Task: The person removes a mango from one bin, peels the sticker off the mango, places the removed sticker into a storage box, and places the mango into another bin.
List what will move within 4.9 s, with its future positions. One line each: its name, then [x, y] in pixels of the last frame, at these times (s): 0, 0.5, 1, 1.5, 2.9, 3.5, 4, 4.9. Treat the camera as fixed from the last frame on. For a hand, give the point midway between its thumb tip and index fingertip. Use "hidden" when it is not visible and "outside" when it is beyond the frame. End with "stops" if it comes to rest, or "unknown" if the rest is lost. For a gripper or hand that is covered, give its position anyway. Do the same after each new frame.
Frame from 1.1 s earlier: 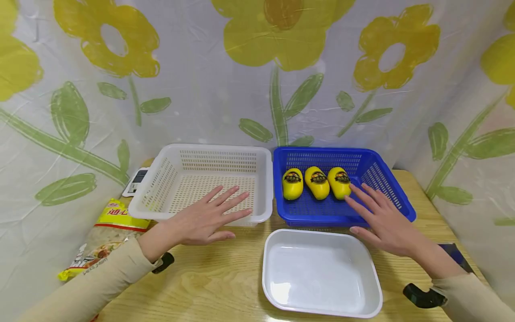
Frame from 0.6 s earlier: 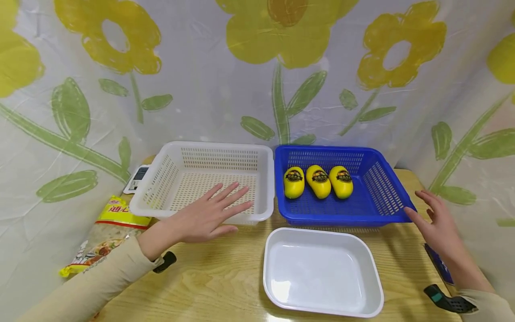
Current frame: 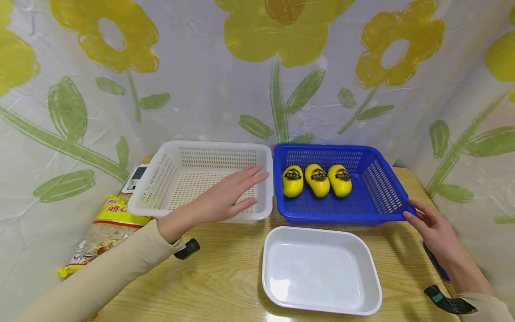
yellow mango: [293, 182] [293, 182] [293, 182] [293, 182] [302, 182] [302, 182] [304, 177] [303, 158]
black and gold sticker: [292, 174] [292, 174] [292, 174] hidden [305, 174] [305, 174] [307, 168] [302, 151]
left hand: [257, 186] [279, 166] [297, 150] [293, 154] [301, 176] [302, 177] [305, 172] [304, 153]

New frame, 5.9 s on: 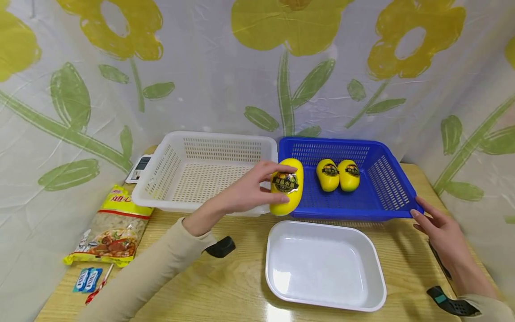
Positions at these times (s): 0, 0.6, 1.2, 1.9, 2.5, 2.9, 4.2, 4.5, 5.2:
yellow mango: [286, 187] [241, 257] [234, 258] [237, 254] stops
black and gold sticker: [285, 182] [239, 255] [235, 255] [239, 247] stops
left hand: [285, 185] [240, 257] [238, 256] [241, 246] [241, 243] stops
right hand: [405, 204] [405, 204] [406, 204] [358, 196] [266, 227] [238, 235] [236, 240] [234, 241] [231, 240]

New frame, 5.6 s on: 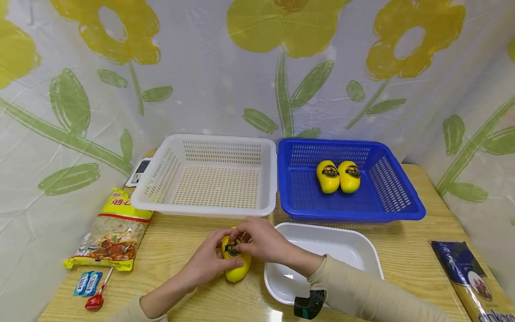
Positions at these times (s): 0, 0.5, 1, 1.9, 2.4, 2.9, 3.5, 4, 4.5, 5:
black and gold sticker: [233, 248] [234, 247] [236, 240] [294, 242] [294, 258] [287, 260] stops
right hand: [231, 242] [230, 242] [232, 235] [289, 239] [288, 253] [283, 255] stops

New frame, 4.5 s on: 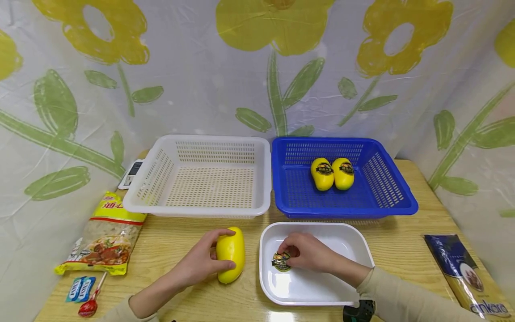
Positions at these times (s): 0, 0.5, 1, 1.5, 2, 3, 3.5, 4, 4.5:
yellow mango: [230, 256] [230, 256] [230, 256] [228, 255] [227, 254] [227, 254] [226, 255] [212, 258] [210, 260]
left hand: [230, 246] [230, 246] [230, 245] [227, 245] [202, 228] [136, 198] stops
right hand: [277, 257] [280, 255] [279, 255] [284, 244] [285, 236] [243, 228] [222, 243] [202, 251] [199, 253]

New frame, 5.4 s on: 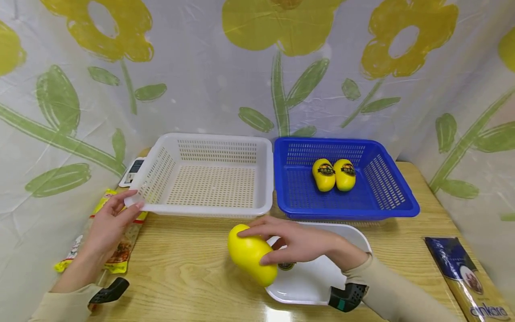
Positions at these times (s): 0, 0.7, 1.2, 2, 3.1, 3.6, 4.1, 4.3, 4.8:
yellow mango: [251, 256] [300, 179] [265, 155] [234, 173] [226, 184] [231, 183] stops
right hand: [245, 246] [296, 166] [259, 144] [222, 163] [219, 171] [237, 153] [316, 173] [356, 181] [417, 199]

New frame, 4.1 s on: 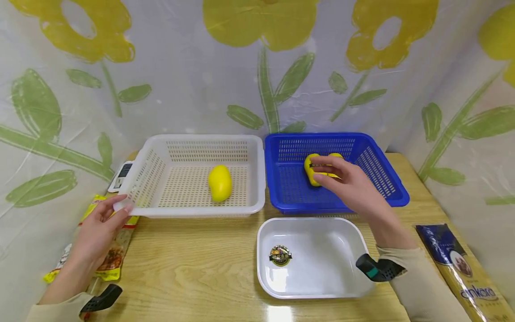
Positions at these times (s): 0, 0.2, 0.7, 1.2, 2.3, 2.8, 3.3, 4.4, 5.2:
left hand: [127, 200] [127, 200] [128, 199] [114, 178] [236, 124] [291, 133] [307, 144] [315, 165] [312, 167]
right hand: [305, 169] [346, 176] [406, 190] [392, 192] stops

